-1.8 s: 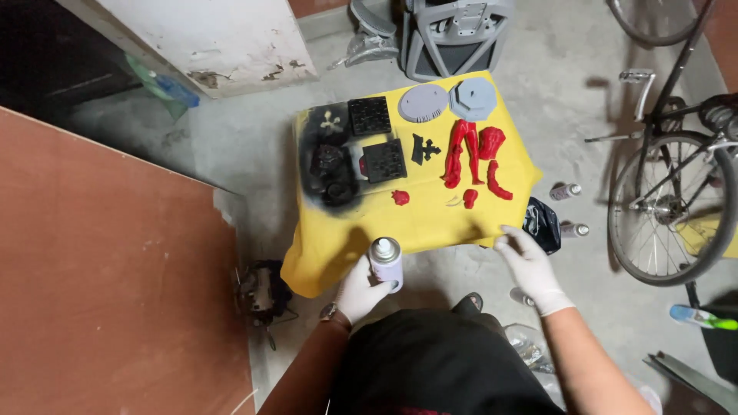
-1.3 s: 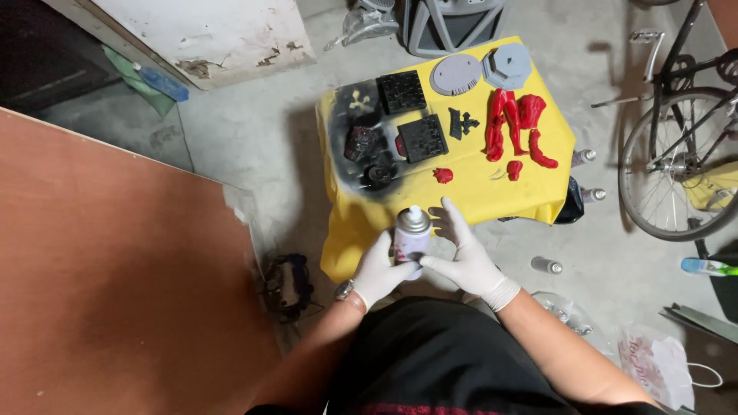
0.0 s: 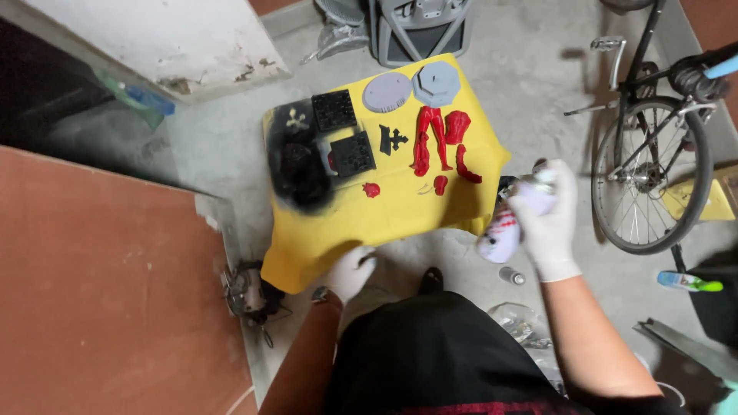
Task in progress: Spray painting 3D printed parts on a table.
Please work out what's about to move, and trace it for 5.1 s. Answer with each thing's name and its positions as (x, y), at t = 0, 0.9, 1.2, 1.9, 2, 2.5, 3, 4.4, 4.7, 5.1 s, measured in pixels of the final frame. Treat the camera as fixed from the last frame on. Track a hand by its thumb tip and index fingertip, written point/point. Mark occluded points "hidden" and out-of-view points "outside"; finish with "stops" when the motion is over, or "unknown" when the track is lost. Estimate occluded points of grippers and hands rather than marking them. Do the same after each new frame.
white spray paint can with red checker label: (515, 219) (544, 219) (518, 225) (470, 248) (470, 256) (457, 274) (460, 291) (461, 291) (452, 280) (406, 230)
red and black textured figure part: (295, 159) (295, 159) (295, 159) (295, 159) (295, 159) hidden hidden (308, 146) (301, 147) (292, 140)
left hand: (373, 260)/(371, 250) (311, 304)/(312, 308) (286, 301)/(286, 301) (237, 233)/(238, 230) (244, 218)/(243, 213) (311, 155)/(287, 131) (316, 156)/(290, 128) (295, 159)/(320, 140) (294, 161)/(310, 141) (247, 203)/(248, 186)
right hand: (509, 198)/(552, 162) (553, 186)/(572, 159) (523, 195)/(544, 168) (478, 222)/(510, 205) (481, 227)/(509, 212) (468, 247)/(505, 234) (473, 265)/(506, 256) (472, 267)/(503, 256) (461, 257)/(495, 243) (406, 215)/(434, 188)

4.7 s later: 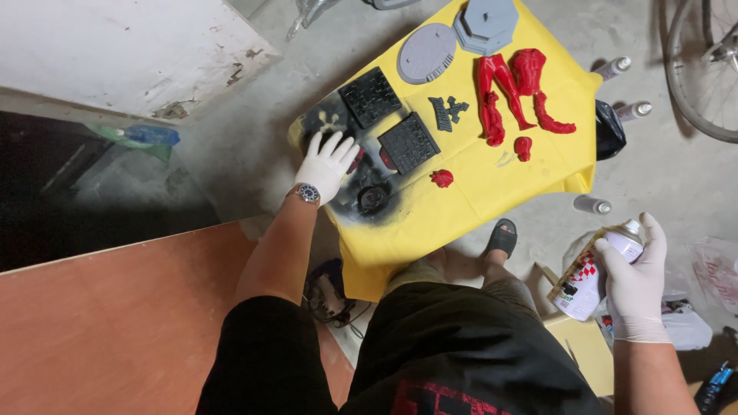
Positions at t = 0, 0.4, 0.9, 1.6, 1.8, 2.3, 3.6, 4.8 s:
white spray paint can with red checker label: (595, 273) (524, 232) (424, 204) (414, 230) (420, 231) (408, 236) (404, 200) (385, 227)
left hand: (346, 174)/(357, 146) (310, 232)/(303, 213) (333, 346)/(324, 334) (327, 327)/(317, 312) (326, 328)/(315, 315) (327, 329)/(316, 317) (325, 328)/(315, 317) (329, 330)/(320, 322)
right hand: (601, 245)/(642, 217) (518, 214)/(549, 174) (405, 192)/(422, 153) (394, 224)/(396, 185) (399, 222)/(404, 182) (385, 230)/(385, 193) (379, 191)/(384, 145) (366, 229)/(358, 184)

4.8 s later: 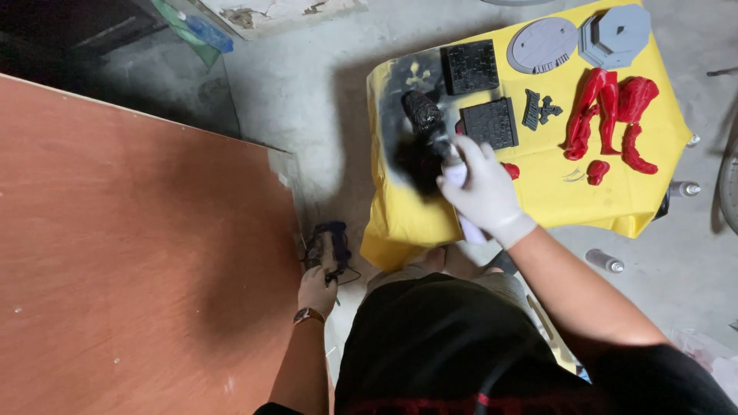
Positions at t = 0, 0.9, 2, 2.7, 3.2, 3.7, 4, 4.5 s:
white spray paint can with red checker label: (461, 190) (603, 289) (611, 282) (528, 225) (494, 191) (501, 144) (492, 183) (494, 139)
left hand: (336, 279)/(327, 270) (429, 147)/(430, 124) (436, 144)/(440, 126) (389, 182)/(381, 174) (334, 283)/(325, 285) (343, 256)/(335, 258) (340, 263)/(332, 263) (341, 261)/(332, 263)
right hand: (441, 186)/(453, 139) (603, 266)/(647, 246) (609, 259)/(651, 238) (508, 205)/(535, 169) (469, 174)/(484, 135) (485, 123)/(509, 87) (467, 164)/(480, 123) (474, 121)/(497, 81)

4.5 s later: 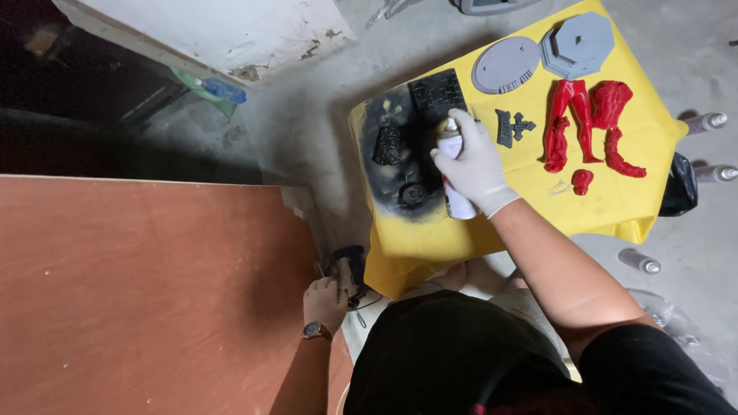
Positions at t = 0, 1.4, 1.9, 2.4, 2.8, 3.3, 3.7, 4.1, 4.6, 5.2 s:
white spray paint can with red checker label: (454, 169) (544, 277) (585, 319) (587, 302) (588, 289) (553, 256) (489, 213) (471, 206) (477, 203) (463, 202)
red and black textured figure part: (387, 145) (387, 145) (393, 143) (392, 143) (393, 141) (390, 126) (385, 113) (384, 115) (381, 111) (383, 101)
left hand: (344, 292)/(336, 294) (375, 209)/(347, 192) (412, 159)/(363, 145) (405, 161)/(364, 144) (392, 162)/(380, 125) (385, 141)/(361, 121) (387, 123)/(366, 119) (386, 123)/(376, 123) (387, 134)/(357, 103) (383, 129)/(355, 95)
right hand: (432, 156)/(448, 116) (532, 253)/(568, 222) (586, 290)/(628, 268) (586, 275)/(625, 251) (583, 264)/(622, 238) (541, 235)/(581, 199) (460, 198)/(488, 144) (442, 189)/(464, 136) (449, 190)/(473, 133) (437, 192)/(454, 139)

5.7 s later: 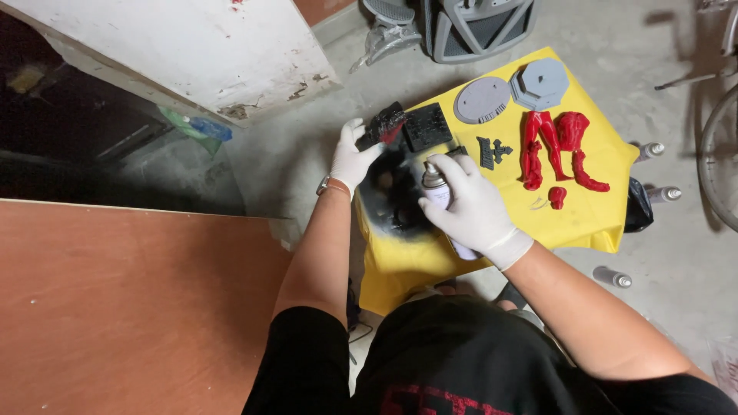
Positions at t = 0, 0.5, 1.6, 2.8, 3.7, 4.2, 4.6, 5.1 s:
white spray paint can with red checker label: (450, 211) (450, 210) (454, 194) (448, 184) (444, 185) (441, 180) (450, 193) (441, 195)
red and black textured figure part: (383, 126) (384, 127) (379, 128) (370, 120) (367, 116) (375, 114) stops
left hand: (384, 145)/(360, 120) (388, 148)/(362, 118) (373, 152)/(369, 108) (373, 137)/(359, 115) (366, 130)/(357, 115) (379, 127)/(358, 125) (374, 122)/(361, 125) (369, 123)/(370, 126)
right hand: (423, 205)/(431, 157) (425, 206)/(431, 156) (428, 189)/(439, 140) (422, 174)/(438, 122) (421, 172)/(438, 120) (418, 167)/(434, 117) (424, 179)/(439, 130) (418, 181)/(433, 133)

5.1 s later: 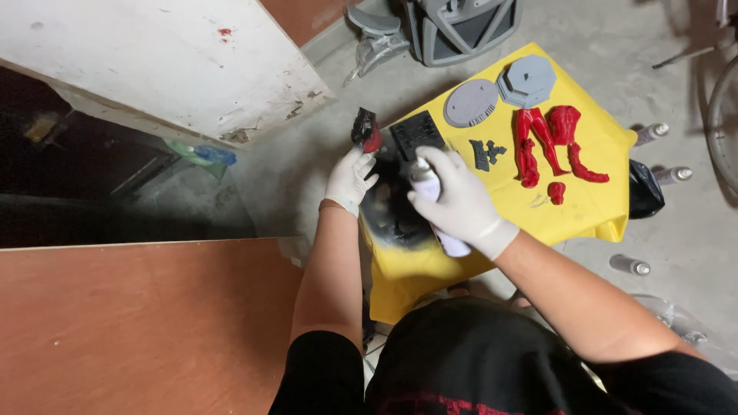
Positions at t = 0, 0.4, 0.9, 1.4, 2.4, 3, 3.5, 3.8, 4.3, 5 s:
white spray paint can with red checker label: (437, 207) (438, 205) (439, 205) (438, 215) (416, 206) (423, 210) (441, 211) (452, 188) (446, 184) (434, 210)
red and black textured figure part: (366, 130) (369, 129) (374, 133) (361, 141) (357, 144) (362, 140) (367, 137) (362, 134) (364, 134) (378, 139)
left hand: (363, 141)/(365, 143) (364, 139)/(373, 139) (365, 143)/(377, 146) (351, 148)/(366, 153) (347, 145)/(364, 156) (350, 139)/(368, 154) (351, 141)/(377, 146) (344, 147)/(369, 152) (346, 145)/(372, 153) (366, 147)/(381, 146)
right hand: (413, 196)/(422, 148) (413, 194)/(423, 145) (415, 190)/(428, 141) (408, 201)/(418, 149) (391, 200)/(397, 151) (401, 205)/(404, 163) (415, 196)/(429, 148) (423, 170)/(448, 115) (420, 165)/(442, 116) (407, 200)/(420, 150)

